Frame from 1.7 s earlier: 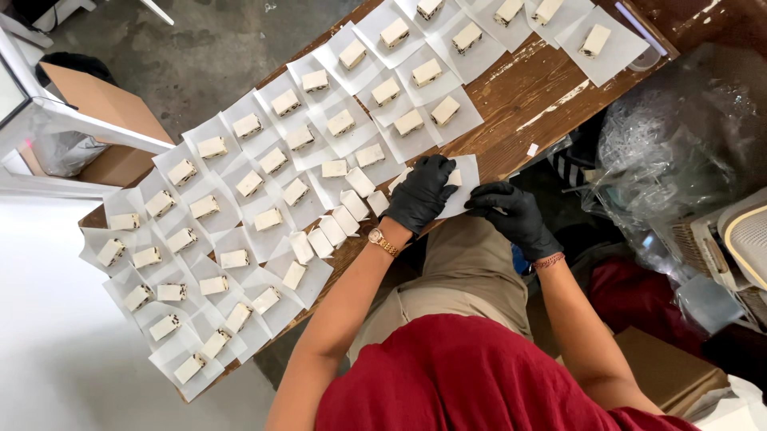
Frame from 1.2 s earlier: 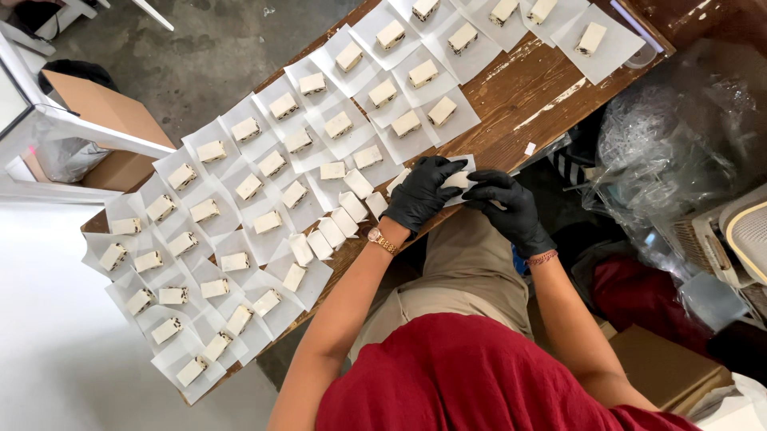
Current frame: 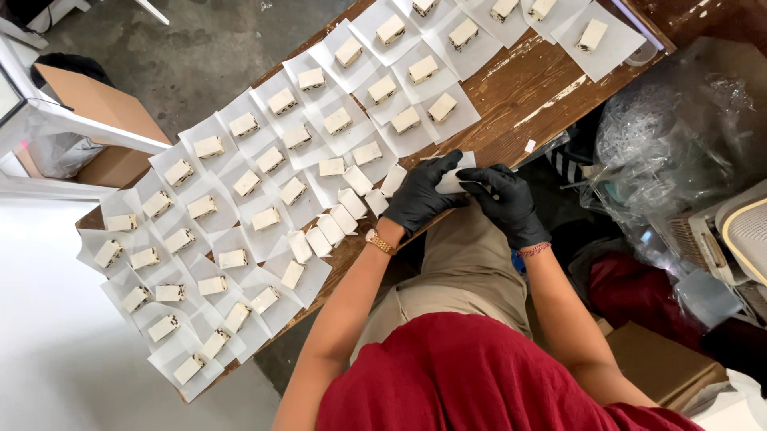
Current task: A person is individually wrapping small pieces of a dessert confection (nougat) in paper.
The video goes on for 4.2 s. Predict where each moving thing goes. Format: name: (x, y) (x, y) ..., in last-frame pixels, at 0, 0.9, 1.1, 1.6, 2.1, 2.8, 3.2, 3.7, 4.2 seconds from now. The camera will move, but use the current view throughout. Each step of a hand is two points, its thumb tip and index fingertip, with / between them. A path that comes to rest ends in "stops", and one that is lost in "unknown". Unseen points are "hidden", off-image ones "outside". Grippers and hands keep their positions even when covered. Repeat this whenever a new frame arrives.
nougat piece with white paper wrapper: (452, 178) (457, 174) (457, 175) (455, 180) (452, 181) (459, 239) (458, 217) (452, 186) (447, 191)
left hand: (472, 200)/(459, 151) (462, 181)/(458, 137) (460, 178)/(458, 138) (443, 174)/(429, 118) (436, 181)/(446, 159) (456, 214)/(455, 207) (462, 210)/(460, 204) (443, 179)/(442, 182) (446, 201)/(441, 182)
right hand: (462, 182)/(462, 174) (483, 153)/(490, 146) (477, 170)/(477, 154) (450, 186)/(453, 144) (446, 189)/(442, 146) (475, 241)/(476, 183) (459, 202)/(461, 195) (434, 198)/(444, 171) (440, 203)/(442, 183)

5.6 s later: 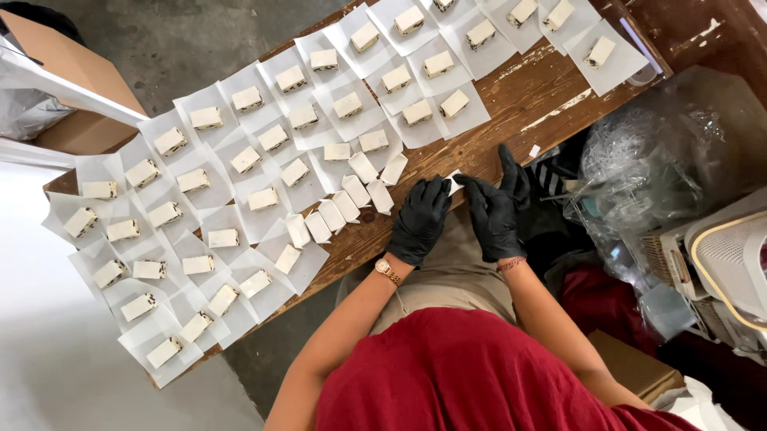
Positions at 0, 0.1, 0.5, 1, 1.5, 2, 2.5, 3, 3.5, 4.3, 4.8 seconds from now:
nougat piece with white paper wrapper: (449, 184) (449, 185) (448, 188) (448, 191) (448, 190) (410, 220) (371, 280) (358, 292) (349, 256) (447, 188) (447, 176)
left hand: (449, 197)/(450, 180) (448, 197)/(450, 181) (447, 197)/(451, 184) (449, 198)/(454, 183) (451, 196)/(452, 180) (412, 227)/(405, 208) (366, 261)/(379, 262) (363, 270)/(365, 258) (364, 243)/(339, 234) (424, 212)/(410, 188) (444, 188)/(433, 167)
right hand: (471, 181)/(456, 172) (462, 179)/(462, 172) (463, 185)/(485, 174) (459, 187)/(455, 176) (449, 198)/(460, 190) (439, 250)/(427, 204) (361, 272)/(375, 262) (359, 276)/(379, 215) (339, 235)/(327, 218) (421, 189)/(418, 136) (448, 151)/(455, 125)

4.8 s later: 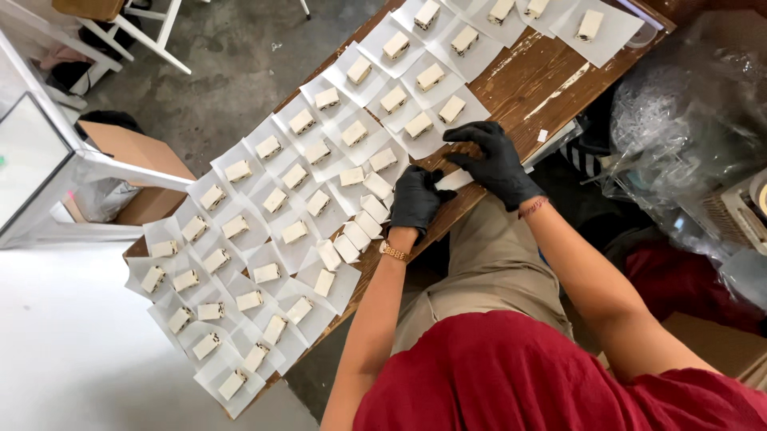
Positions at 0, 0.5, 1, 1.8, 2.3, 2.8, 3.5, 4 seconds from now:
nougat piece with white paper wrapper: (453, 181) (458, 176) (456, 177) (449, 184) (431, 195) (416, 208) (407, 227) (408, 244)
left hand: (455, 192)/(441, 175) (452, 183)/(443, 174) (451, 179)/(451, 166) (454, 189)/(446, 166) (437, 195)/(423, 172) (414, 203)/(398, 184) (401, 219)/(408, 213) (411, 226)/(413, 225)
right hand: (445, 157)/(446, 132) (472, 187)/(458, 168) (459, 189)/(468, 168) (451, 188)/(456, 182) (432, 173)/(435, 167) (422, 188)/(417, 180) (405, 213)/(403, 201) (403, 234)/(401, 223)

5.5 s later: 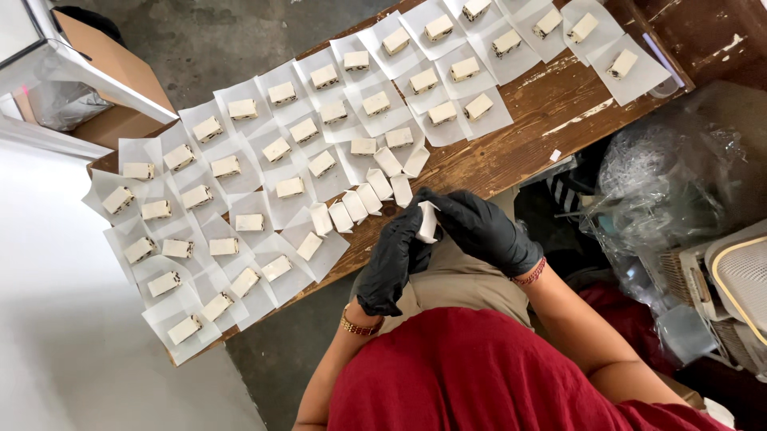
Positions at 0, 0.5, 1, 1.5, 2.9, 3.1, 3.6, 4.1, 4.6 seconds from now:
nougat piece with white paper wrapper: (428, 223) (423, 207) (421, 215) (465, 172) (423, 177) stops
nougat piece on paper square: (623, 63) (623, 63) (623, 63) (623, 63) (623, 63) (624, 62) (559, 111) (481, 138) (478, 149)
left hand: (438, 194)/(439, 192) (429, 206)/(411, 181) (423, 218)/(409, 193) (369, 223)/(352, 205) (363, 224)/(365, 214) (370, 219)/(371, 208) (379, 222)/(385, 213) (348, 225)/(348, 218) (315, 227)/(304, 214)
right hand: (446, 212)/(433, 195) (436, 217)/(416, 196) (426, 205)/(426, 202) (470, 161)/(476, 163) (650, 81)/(664, 65) (646, 85)/(654, 73) (553, 141)/(556, 139) (481, 168)/(481, 163) (465, 170)/(476, 163)

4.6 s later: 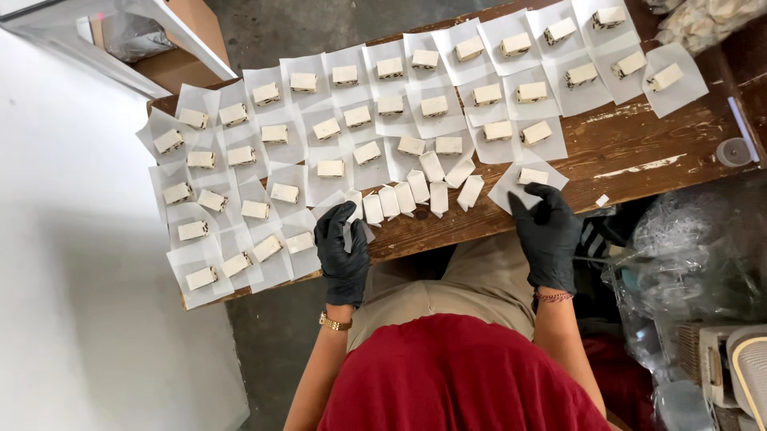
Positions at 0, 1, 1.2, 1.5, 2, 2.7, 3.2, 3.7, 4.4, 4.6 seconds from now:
nougat piece with white paper wrapper: (471, 192) (458, 193) (459, 196) (533, 171) (597, 156) (697, 132) stops
wrapped white nougat: (460, 172) (460, 175) (462, 178) (532, 159) (686, 138) (677, 129) stops
wrapped white nougat: (439, 198) (439, 198) (439, 198) (439, 198) (439, 198) (426, 215) (448, 192) (436, 201) hidden hidden
wrapped white nougat: (433, 166) (433, 166) (433, 166) (433, 166) (433, 166) (433, 166) (433, 166) (429, 189) (424, 202) (425, 200)
left hand: (356, 215)/(350, 201) (353, 234)/(355, 226) (354, 236)/(358, 228) (358, 238)/(361, 230) (356, 237)/(364, 233) (336, 241)/(342, 236) (324, 255)/(329, 247) stops
right hand: (516, 195)/(528, 190) (451, 200)/(447, 182) (450, 201)/(446, 186) (516, 172)/(516, 150) (685, 153)/(661, 134) (403, 244)/(417, 188) (449, 209)/(432, 152) (426, 216)/(412, 172) (414, 200)/(414, 182) (429, 205)/(428, 190)

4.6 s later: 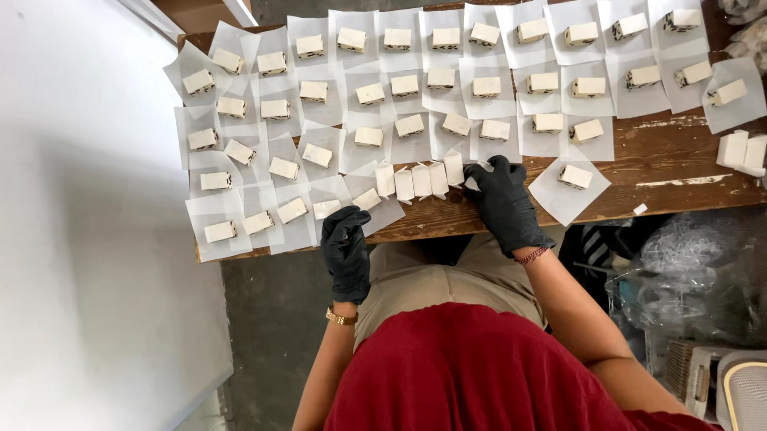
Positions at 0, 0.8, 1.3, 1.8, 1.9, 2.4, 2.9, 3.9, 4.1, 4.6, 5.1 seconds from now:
wrapped white nougat: (471, 182) (730, 156) (745, 153) (723, 157) stops
wrapped white nougat: (454, 169) (454, 169) (454, 169) (454, 169) (454, 169) (435, 186) (449, 197) hidden hidden (682, 143) (682, 143)
wrapped white nougat: (437, 178) (437, 178) (437, 178) (437, 178) (437, 178) (437, 178) (438, 197) (685, 137) (688, 137) (661, 145) (661, 145)
wrapped white nougat: (421, 181) (421, 181) (421, 181) (421, 181) (421, 181) (421, 181) (421, 181) (421, 181) (421, 181) (421, 181) (402, 191)
left hand: (359, 221)/(366, 214) (385, 212)/(394, 209) (384, 208)/(394, 204) (362, 216)/(368, 213) (356, 219)/(364, 216) (355, 223)/(360, 216) (355, 225)/(362, 218) (370, 217)/(380, 211) (369, 216)/(381, 212) (351, 233)/(357, 225) (351, 229)/(355, 220)
right hand: (467, 188)/(469, 173) (713, 166)/(695, 148) (706, 174)/(687, 138) (484, 186)/(488, 144) (446, 211)/(444, 158) (428, 205)/(429, 167) (432, 212)/(434, 176) (667, 158)/(678, 117) (661, 160)/(695, 99) (411, 222)/(397, 177) (401, 206)/(391, 176)

